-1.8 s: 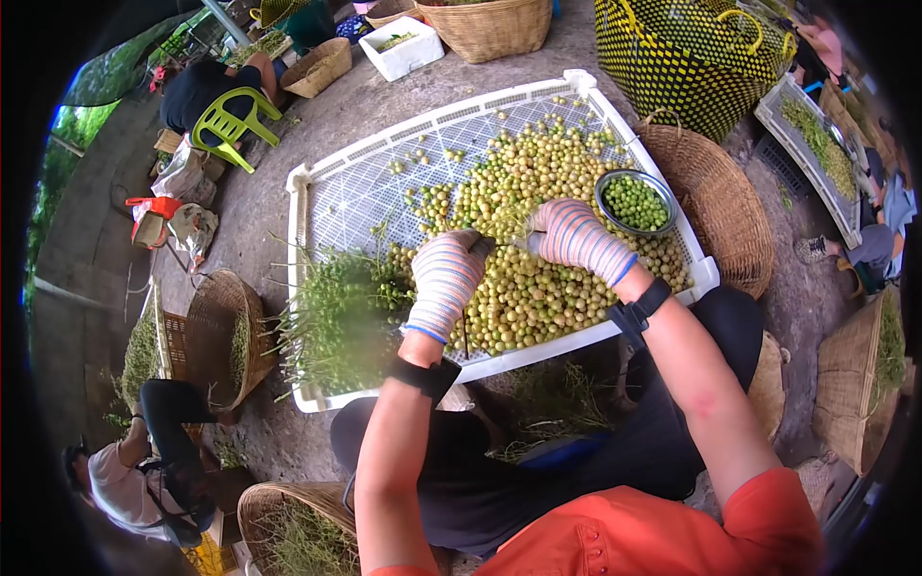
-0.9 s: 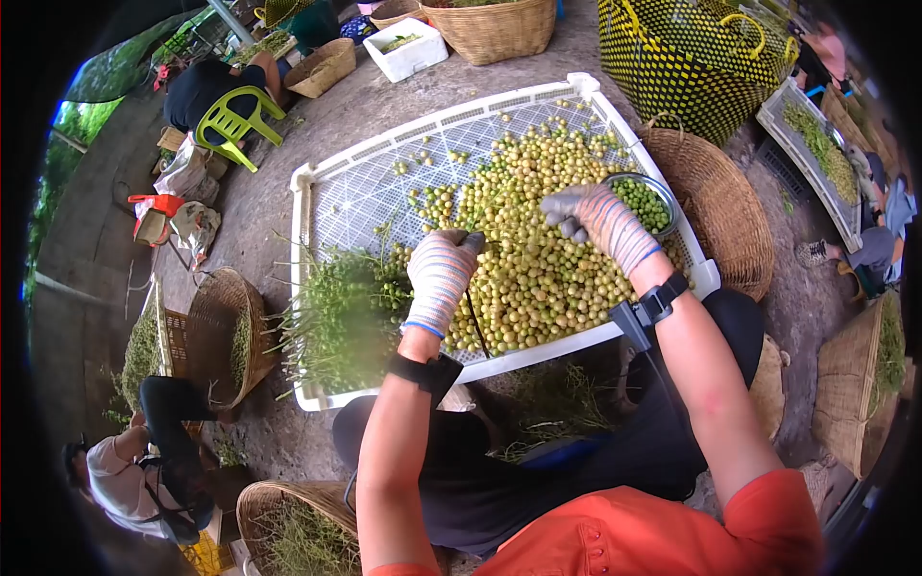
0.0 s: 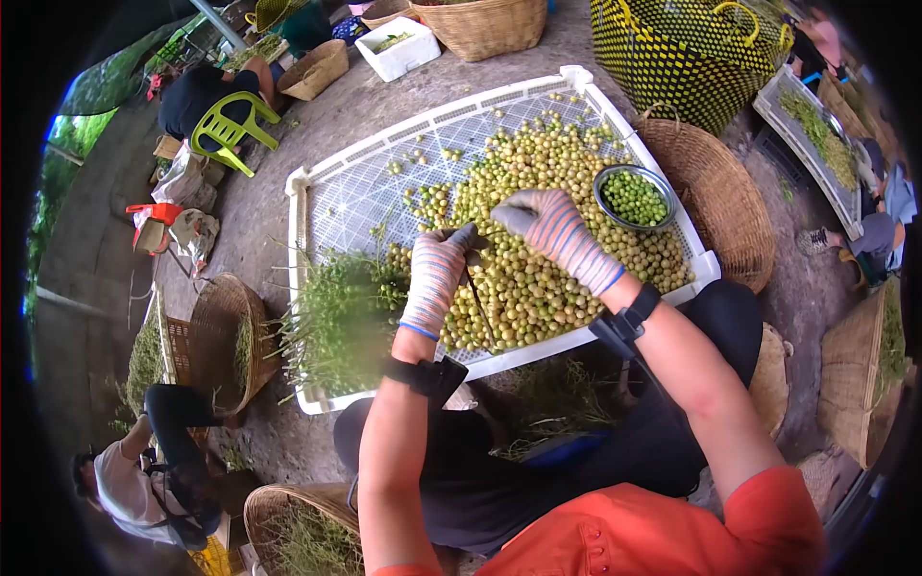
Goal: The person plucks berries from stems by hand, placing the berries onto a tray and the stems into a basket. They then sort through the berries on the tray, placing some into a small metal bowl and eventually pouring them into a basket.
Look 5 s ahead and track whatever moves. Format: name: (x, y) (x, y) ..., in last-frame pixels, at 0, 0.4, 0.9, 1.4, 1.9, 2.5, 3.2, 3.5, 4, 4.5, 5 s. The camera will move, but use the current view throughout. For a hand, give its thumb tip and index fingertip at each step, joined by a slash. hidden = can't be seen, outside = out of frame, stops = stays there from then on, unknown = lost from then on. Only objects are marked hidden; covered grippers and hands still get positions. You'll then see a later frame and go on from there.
long branching berry stem: (467, 274) (468, 270) (474, 273) (450, 279) (450, 281) (442, 279) (450, 278) (448, 278) (450, 278) (454, 279) (446, 280)
left hand: (474, 223)/(478, 235) (466, 218)/(479, 232) (470, 217)/(483, 233) (457, 221)/(463, 238) (459, 228)/(461, 243) (445, 222)/(452, 236) (456, 223)/(461, 238) (452, 224)/(459, 238) (451, 221)/(458, 235) (456, 228)/(462, 240) (447, 225)/(452, 236)
right hand: (492, 221)/(498, 221) (492, 253)/(486, 255) (499, 267)/(518, 278) (549, 238)/(514, 204) (540, 233)/(559, 220) (551, 228)/(533, 198) (518, 239)/(521, 235) (534, 222)/(525, 221) (516, 245)/(504, 243) (534, 250)/(560, 239) (518, 247)/(520, 245)

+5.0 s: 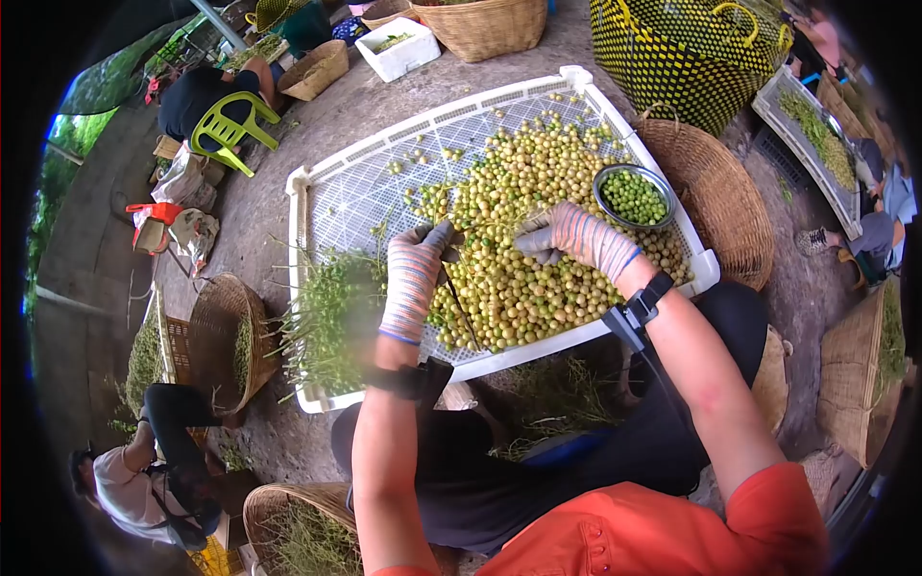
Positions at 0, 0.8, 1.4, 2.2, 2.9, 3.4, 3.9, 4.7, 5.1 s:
short brown berry stem: hidden hidden hidden hidden hidden (388, 226) (443, 220) (434, 226) (423, 223)
left hand: (448, 224)/(453, 235) (448, 231)/(455, 241) (521, 368)/(533, 337) (442, 323)/(448, 318) (312, 316)/(294, 318) (403, 244)/(393, 233) (479, 247)/(478, 245) (467, 240)/(469, 241) (461, 233)/(464, 232)
right hand: (519, 245)/(520, 243) (527, 246)/(546, 251) (517, 252)/(522, 244) (504, 243)/(515, 245) (495, 228)/(512, 199) (465, 250)/(472, 240) (491, 284)/(504, 268) (492, 264)/(509, 251) (488, 282)/(485, 267)

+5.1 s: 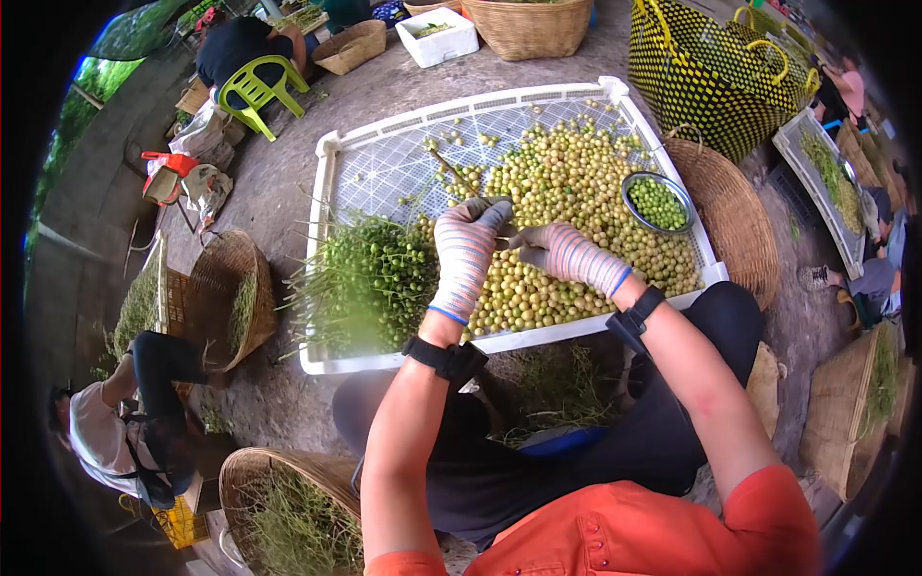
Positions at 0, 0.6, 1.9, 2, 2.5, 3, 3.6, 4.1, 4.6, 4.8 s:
short brown berry stem: (470, 189) (310, 198) hidden hidden hidden hidden hidden hidden hidden hidden
left hand: (505, 204)/(507, 204) (349, 206)/(342, 204) (507, 235)/(507, 223) (510, 232)/(508, 219) (524, 237)/(525, 233) (425, 125)/(420, 126) (442, 145)/(444, 142) (494, 171)/(500, 152) (525, 118)/(520, 116) (556, 112)/(551, 108)
right hand: (520, 258)/(517, 245) (535, 219)/(525, 214) (515, 194)/(506, 194) (514, 201)/(507, 199) (529, 211)/(517, 206) (575, 351)/(570, 349) (563, 272)/(553, 260) (562, 271)/(555, 261) (610, 285)/(601, 268) (599, 291)/(588, 276)

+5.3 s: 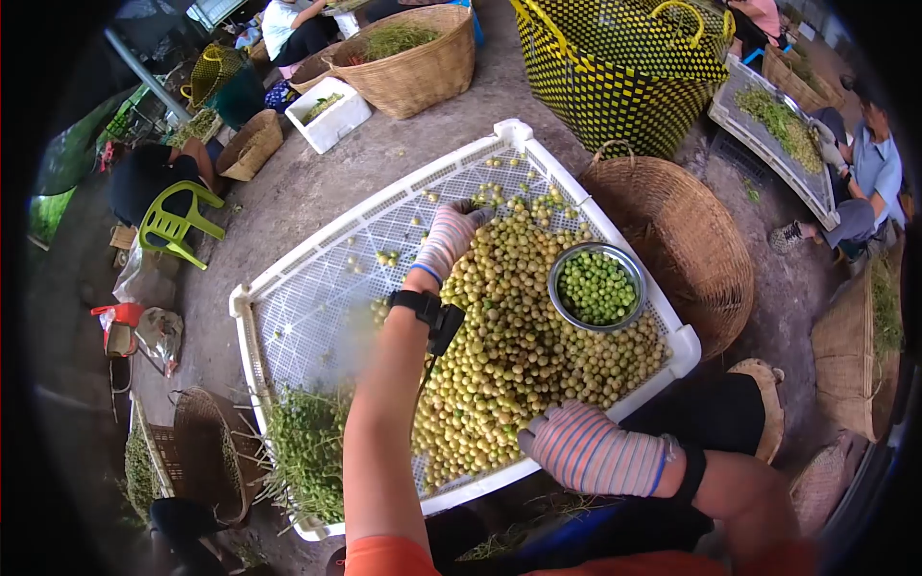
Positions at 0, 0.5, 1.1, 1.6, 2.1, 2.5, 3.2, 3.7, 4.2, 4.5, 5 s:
bunch of stems with green berries: (310, 451) (310, 451) (310, 451) (310, 451) (310, 451) (319, 472) (331, 473) (371, 525) (828, 445) (794, 437) (772, 435)
left hand: (489, 209)/(482, 207) (474, 394)/(463, 368) (409, 410)/(403, 393) (499, 566)/(510, 532) (316, 518)/(283, 522) (308, 483)/(298, 499) (267, 478)/(259, 463) (215, 471)/(246, 402) (863, 415)/(845, 364) (802, 403)/(786, 364) (765, 393)/(759, 364)
right hand: (547, 455)/(547, 445) (474, 386)/(465, 359) (433, 443)/(443, 438) (333, 326)/(326, 309) (273, 398)/(291, 369) (278, 474)/(261, 413) (278, 451)/(293, 430) outside/(404, 548) (848, 356)/(834, 344) (802, 392)/(797, 373) (782, 399)/(779, 384)

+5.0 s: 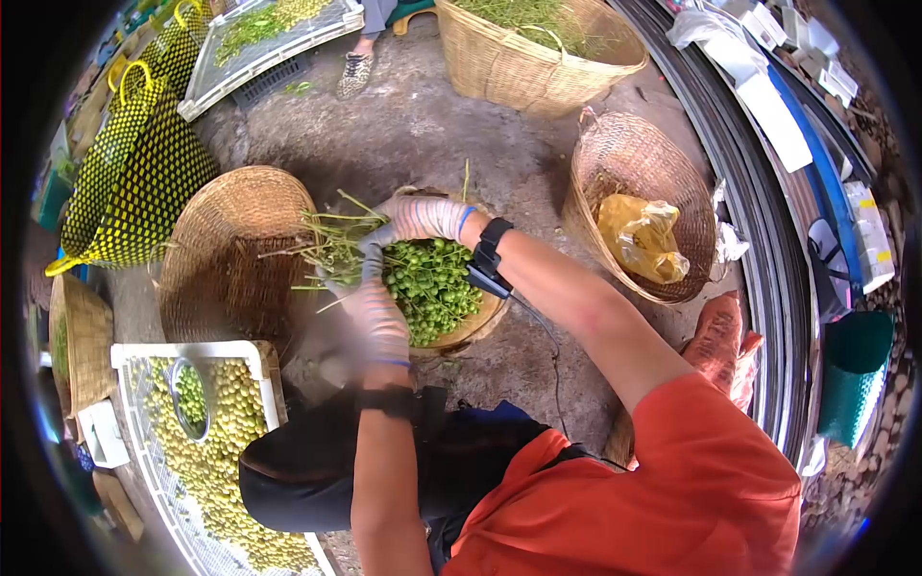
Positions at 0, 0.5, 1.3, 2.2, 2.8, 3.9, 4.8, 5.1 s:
bunch of stems with green berries: (411, 278) (418, 288) (352, 449) hidden hidden hidden hidden hidden
left hand: (357, 263)/(323, 256) (407, 315)/(394, 284) (265, 391)/(257, 369) outside outside outside/(249, 574) outside outside/(254, 575)
right hand: (367, 249)/(368, 231) (391, 282)/(382, 266) (323, 286)/(301, 265) outside (237, 575)/(234, 568) outside (250, 570)/(250, 573) (255, 563)/(254, 560)

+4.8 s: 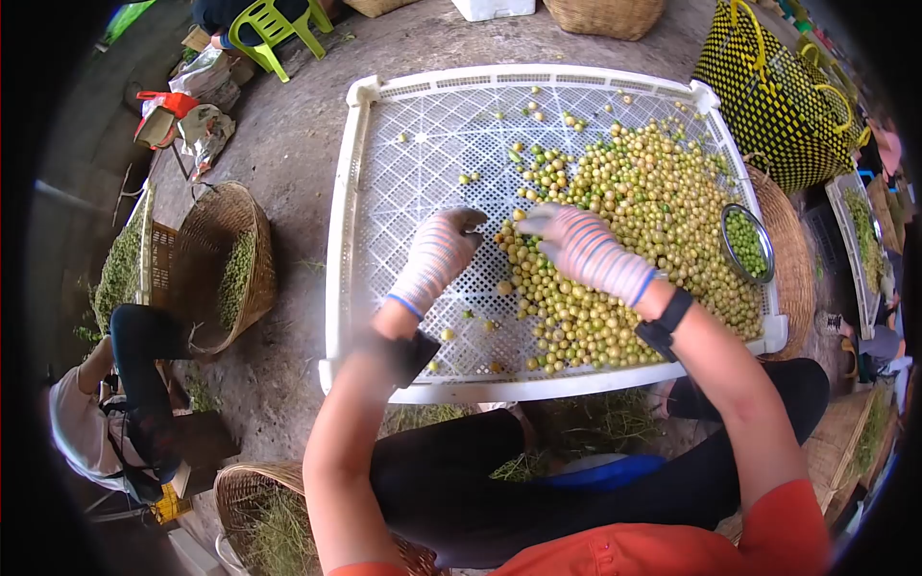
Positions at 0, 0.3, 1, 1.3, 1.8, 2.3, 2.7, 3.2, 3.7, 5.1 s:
thin twig with a berry: hidden hidden hidden hidden (499, 113) (447, 112) (607, 266) (587, 415) hidden hidden
small metal bowl of green berries: (746, 243) (746, 243) (746, 243) (746, 243) (746, 243) (746, 243) (746, 243) (746, 243) (746, 243) (733, 212)
left hand: (476, 241)/(480, 218) (496, 254)/(504, 228) (526, 255)/(522, 238) (509, 277)/(515, 261) (485, 120)/(484, 98) (445, 93)/(447, 94) (608, 287)/(594, 279) (620, 381)/(613, 374) (618, 423)/(631, 403) (347, 316)/(334, 312)
right hand: (541, 238)/(528, 233) (535, 244)/(535, 240) (537, 237)/(539, 244) (557, 312)/(550, 317) (635, 419)/(619, 407) (647, 316)/(640, 307) (620, 279)/(612, 257) (647, 317)/(630, 290) (635, 280)/(653, 217) (763, 268)/(758, 245)

